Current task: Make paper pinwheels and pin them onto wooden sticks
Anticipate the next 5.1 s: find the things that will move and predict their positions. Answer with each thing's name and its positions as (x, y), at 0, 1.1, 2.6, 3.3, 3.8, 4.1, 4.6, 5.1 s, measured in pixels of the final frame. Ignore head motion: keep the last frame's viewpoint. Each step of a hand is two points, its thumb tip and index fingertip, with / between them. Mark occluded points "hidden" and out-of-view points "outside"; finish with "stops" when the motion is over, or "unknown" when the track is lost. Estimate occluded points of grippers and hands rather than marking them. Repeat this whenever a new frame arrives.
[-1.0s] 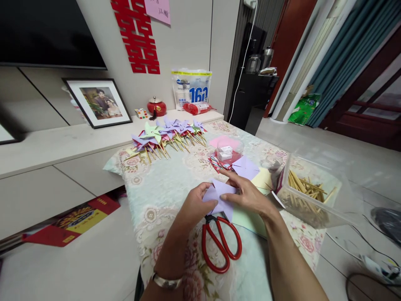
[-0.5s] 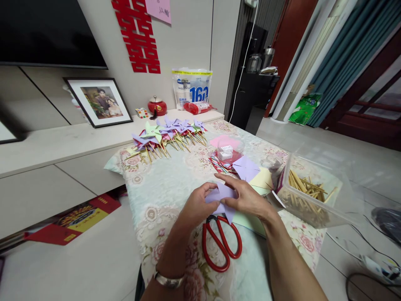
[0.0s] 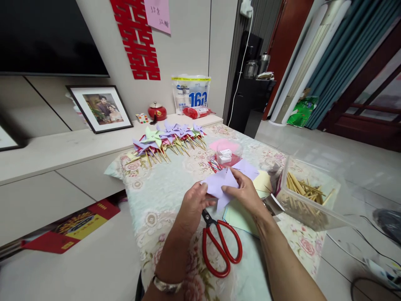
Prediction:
purple paper pinwheel: (220, 187) (208, 189) stops
left hand: (209, 183)/(214, 181) (211, 187)/(208, 183) (213, 191)/(210, 187) stops
right hand: (223, 188)/(222, 167) (221, 187)/(221, 169) (216, 194)/(217, 199) (218, 191)/(219, 195) stops

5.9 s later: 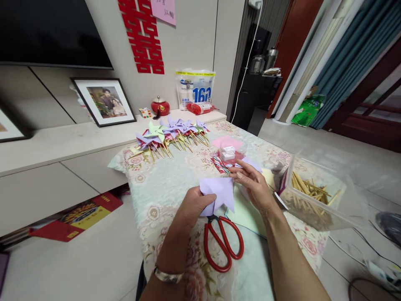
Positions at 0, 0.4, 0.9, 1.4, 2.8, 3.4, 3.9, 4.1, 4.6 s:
purple paper pinwheel: (218, 195) (222, 206) (222, 205) (224, 194) (210, 184) (209, 186) (210, 188) stops
left hand: (219, 197)/(220, 193) (220, 210)/(225, 207) (219, 209)/(222, 206) (223, 193)/(221, 193) (211, 184)/(209, 181) (213, 187)/(212, 183) (215, 188)/(214, 184) (216, 188)/(215, 184) (216, 190)/(215, 187)
right hand: (237, 174)/(235, 161) (226, 206)/(217, 179) (228, 207)/(216, 180) (227, 197)/(220, 170) (223, 187)/(219, 177) (220, 194)/(218, 195) (216, 191)/(217, 195) (216, 192)/(218, 195) (221, 193)/(220, 196)

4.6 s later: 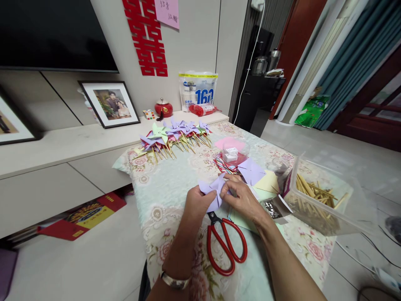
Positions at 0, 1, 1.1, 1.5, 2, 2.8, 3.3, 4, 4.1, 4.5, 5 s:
purple paper pinwheel: (214, 191) (214, 192) (214, 192) (214, 192) (221, 200) (225, 206) (225, 201) (220, 190) (220, 190) (219, 191) (217, 191)
left hand: (219, 191)/(218, 189) (218, 193)/(217, 192) (218, 193)/(217, 192) (218, 193)/(218, 192) (223, 200)/(224, 197) (225, 210)/(225, 203) (228, 199)/(225, 194) (224, 190)/(219, 190) (223, 190)/(218, 190) (221, 192)/(217, 192) (219, 190)/(212, 189)
right hand: (224, 194)/(222, 198) (226, 196)/(225, 198) (226, 196)/(224, 199) (225, 196)/(223, 198) (231, 184)/(232, 164) (232, 206)/(217, 181) (230, 203)/(220, 175) (222, 190)/(223, 167) (222, 191)/(223, 168) (223, 189)/(222, 169) (226, 189)/(222, 174)

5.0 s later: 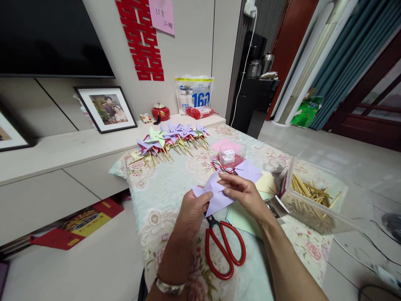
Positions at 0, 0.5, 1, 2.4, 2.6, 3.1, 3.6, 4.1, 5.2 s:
purple paper pinwheel: (214, 193) (211, 192) (210, 193) (211, 197) (211, 198) (212, 197) (212, 198) (213, 198) (222, 196)
left hand: (216, 193)/(209, 192) (212, 192)/(206, 190) (211, 192)/(204, 191) (217, 196)/(215, 193) (217, 197)/(215, 194) (217, 198)/(215, 196) (216, 198)/(215, 196) (217, 198)/(216, 196) (223, 198)/(217, 195)
right hand: (223, 191)/(219, 177) (225, 195)/(218, 191) (225, 196)/(218, 192) (224, 200)/(222, 202) (224, 199)/(223, 201) (224, 198)/(224, 201) (223, 198)/(222, 201) (224, 199)/(222, 202) (284, 216)/(277, 219)

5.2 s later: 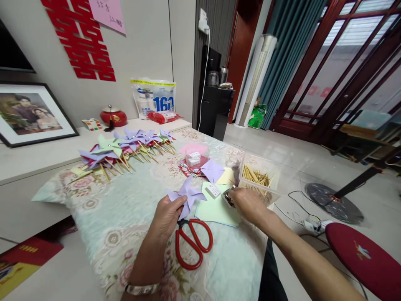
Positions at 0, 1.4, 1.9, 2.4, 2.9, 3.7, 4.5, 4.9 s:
purple paper pinwheel: (187, 196) (188, 197) (186, 195) (173, 192) (175, 192) (179, 193) stops
small metal thumbtack: hidden hidden hidden (191, 179) (184, 189) stops
left hand: (188, 197)/(183, 196) (189, 197)/(184, 197) (187, 196)/(183, 195) (175, 190)/(171, 192) (179, 190)/(176, 191) (183, 191)/(181, 192) stops
right hand: (240, 200)/(235, 205) (232, 194)/(232, 197) (226, 205)/(225, 205) (190, 180)/(193, 181) (186, 188)/(185, 192) (184, 190)/(184, 192) (186, 189)/(186, 193) (187, 189)/(187, 193)

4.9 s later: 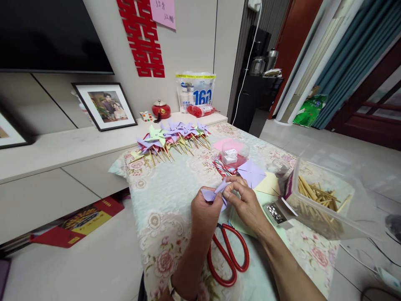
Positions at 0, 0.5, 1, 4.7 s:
left hand: (221, 194)/(217, 195) (222, 194)/(218, 194) (223, 194)/(220, 195) (288, 174)/(269, 163)
right hand: (225, 192)/(225, 196) (223, 192)/(224, 180) (223, 192)/(225, 173) unknown

